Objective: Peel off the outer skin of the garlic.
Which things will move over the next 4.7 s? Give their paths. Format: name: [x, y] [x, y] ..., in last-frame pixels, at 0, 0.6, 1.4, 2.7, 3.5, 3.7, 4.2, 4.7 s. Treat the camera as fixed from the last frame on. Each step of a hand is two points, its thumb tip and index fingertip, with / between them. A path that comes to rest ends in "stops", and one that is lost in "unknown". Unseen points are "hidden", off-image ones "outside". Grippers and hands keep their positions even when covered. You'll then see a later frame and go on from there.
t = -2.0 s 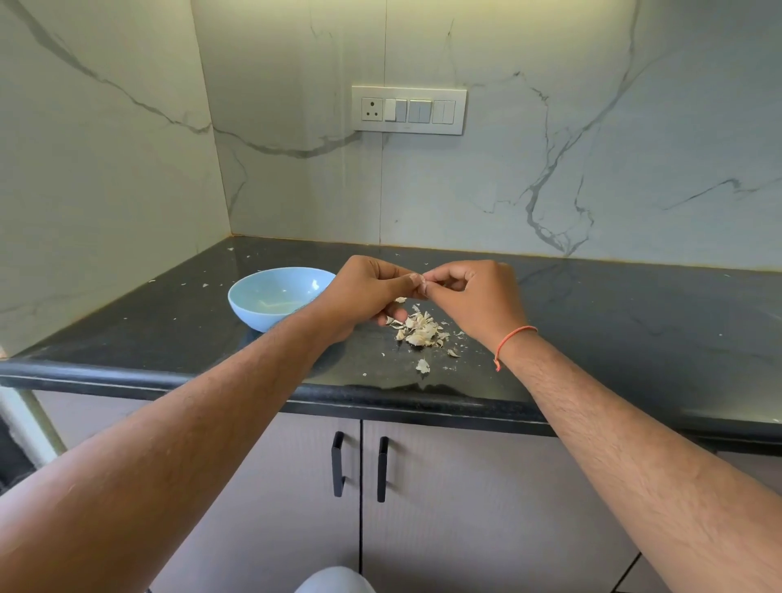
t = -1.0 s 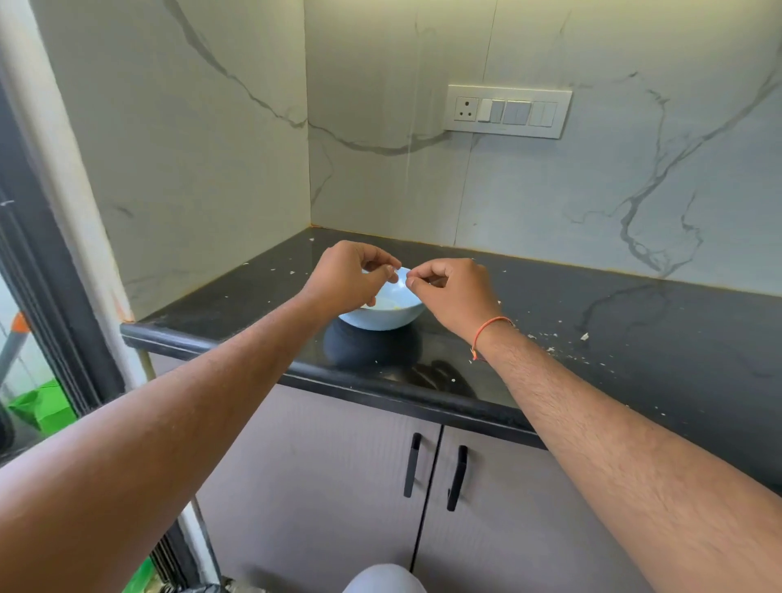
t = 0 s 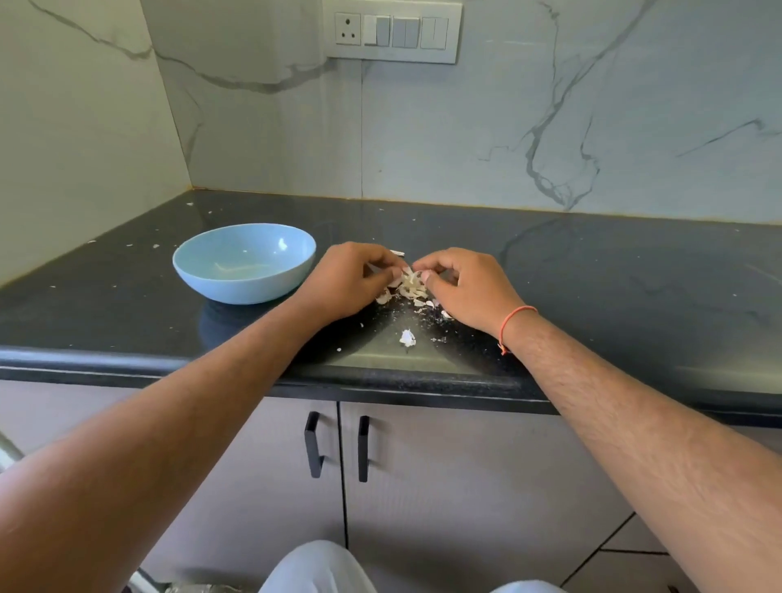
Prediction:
small garlic clove: hidden [400, 276] [415, 277] [400, 301] [408, 271] [404, 272] [424, 261] [460, 280]
left hand: [396, 273]/[403, 272] [393, 268]/[398, 261] [394, 277]/[396, 268] [371, 262]/[393, 268] [404, 276]/[404, 263] [399, 271]/[403, 261] [400, 273]/[408, 266] [408, 293]/[418, 287]
right hand: [424, 273]/[414, 271] [406, 276]/[406, 269] [412, 278]/[415, 263] [407, 304]/[396, 301] [412, 268]/[410, 274] [406, 277]/[408, 269] [426, 263]/[433, 262] [464, 284]/[463, 274]

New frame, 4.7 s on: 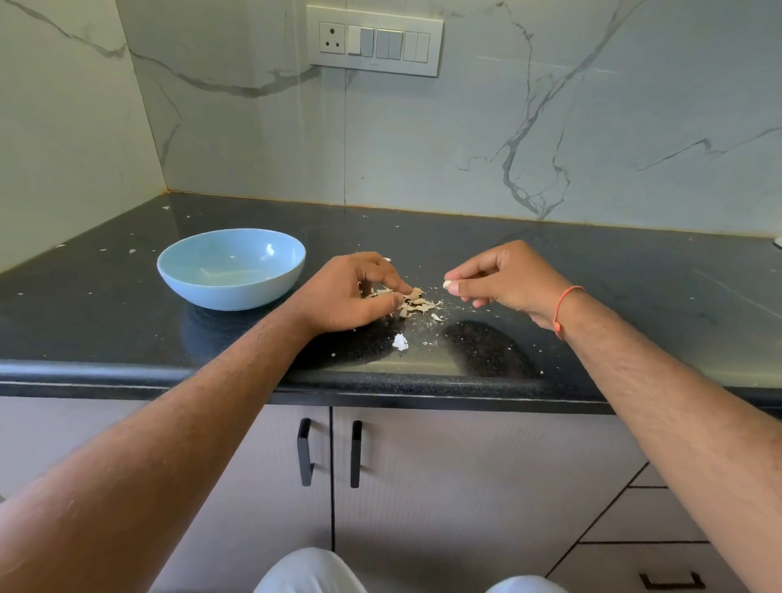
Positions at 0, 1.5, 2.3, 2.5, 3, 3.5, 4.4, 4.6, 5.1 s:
small garlic clove: [448, 285] [393, 269] [397, 257] [402, 269] [397, 268] [387, 269] [392, 277] [399, 268] [395, 266]
left hand: [398, 298]/[409, 292] [388, 273]/[390, 274] [383, 275]/[383, 275] [389, 277]/[387, 266] [392, 272]/[394, 265] [385, 274]/[384, 275] [382, 264]/[383, 271] [383, 261]/[383, 254] [389, 265]/[391, 263]
right hand: [452, 289]/[451, 280] [400, 276]/[399, 268] [406, 263]/[404, 255] [410, 271]/[407, 266] [405, 271]/[403, 265] [398, 271]/[391, 266] [397, 284]/[394, 274] [401, 276]/[401, 269] [402, 272]/[404, 256]

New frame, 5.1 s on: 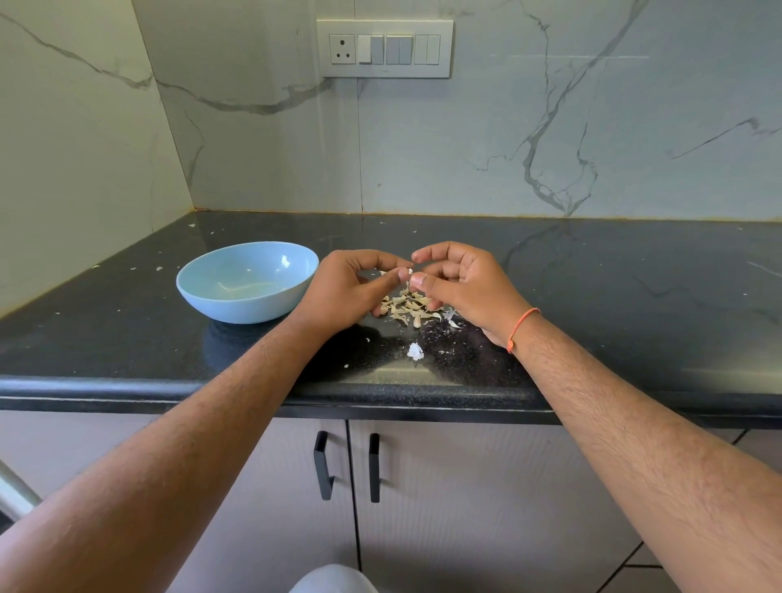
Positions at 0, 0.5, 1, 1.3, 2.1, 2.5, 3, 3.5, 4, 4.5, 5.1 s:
left hand: [402, 272]/[404, 269] [399, 270]/[402, 272] [398, 266]/[400, 282] [400, 267]/[400, 278] [397, 260]/[398, 271] [396, 261]/[395, 271] [381, 279]/[399, 272] [413, 285]/[411, 276] [403, 275]/[403, 273] stops
right hand: [416, 279]/[417, 262] [410, 283]/[410, 285] [414, 283]/[409, 281] [412, 289]/[408, 282] [410, 277]/[413, 275] [416, 279]/[419, 278] [425, 277]/[429, 274] [414, 285]/[422, 279] [414, 278]/[416, 273] [416, 278]/[417, 273] [414, 281]/[419, 278]

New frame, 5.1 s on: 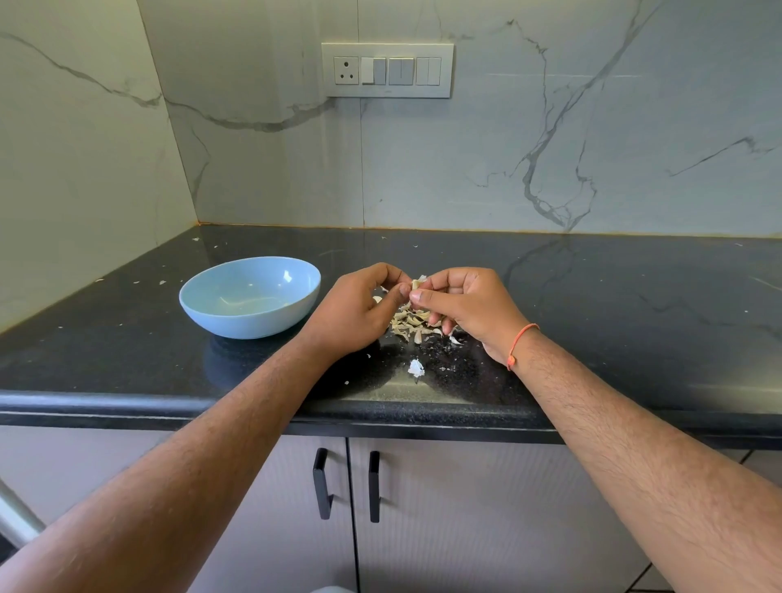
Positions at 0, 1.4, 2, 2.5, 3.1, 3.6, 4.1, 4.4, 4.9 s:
left hand: [405, 285]/[407, 291] [398, 283]/[399, 303] [403, 285]/[404, 298] [400, 289]/[404, 295] [395, 295]/[398, 303] [396, 296]/[397, 303] [410, 301]/[415, 292] [405, 294]/[406, 294] [403, 289]/[404, 297]

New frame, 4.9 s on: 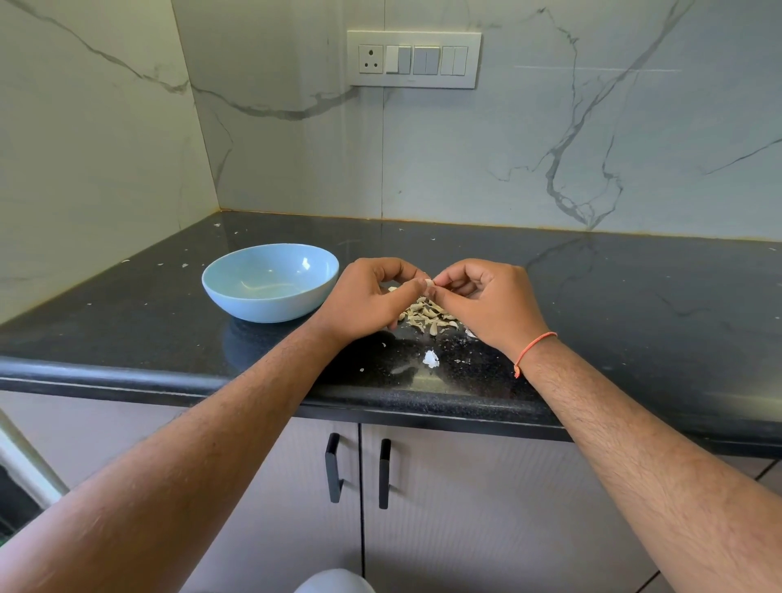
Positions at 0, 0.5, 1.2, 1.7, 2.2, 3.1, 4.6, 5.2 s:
right hand: [426, 289]/[435, 286] [430, 290]/[430, 279] [438, 282]/[434, 270] [432, 285]/[435, 285] [435, 293]/[436, 295] [430, 289]/[435, 296] [435, 303]/[447, 308] [435, 289]/[431, 284]

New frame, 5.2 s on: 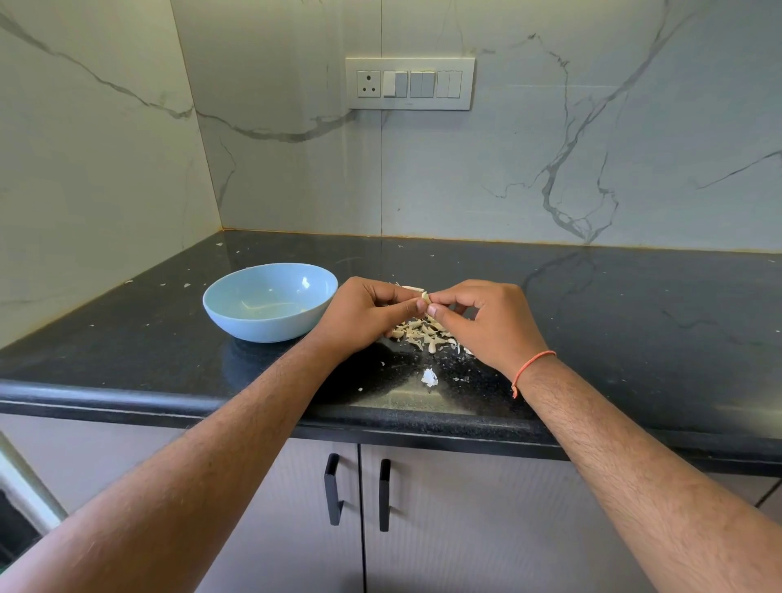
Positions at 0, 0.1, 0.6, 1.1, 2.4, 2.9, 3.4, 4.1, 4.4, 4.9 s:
small garlic clove: [425, 298] [425, 298] [428, 305] [428, 306] [428, 302] [424, 305] [423, 302] [425, 309] [434, 285] [434, 290]
left hand: [417, 301]/[422, 300] [418, 300]/[422, 301] [425, 305]/[429, 309] [422, 305]/[421, 312] [419, 301]/[417, 308] [415, 306]/[413, 309] [417, 305]/[416, 307] [417, 309]/[419, 311] [414, 311]/[416, 314] [422, 315]/[423, 308]
right hand: [433, 307]/[429, 302] [433, 305]/[429, 301] [430, 308]/[429, 296] [435, 311]/[431, 300] [432, 308]/[431, 294] [431, 307]/[429, 299] [431, 309]/[429, 297] [423, 319]/[419, 303] [436, 291]/[431, 284] [441, 296]/[434, 292]

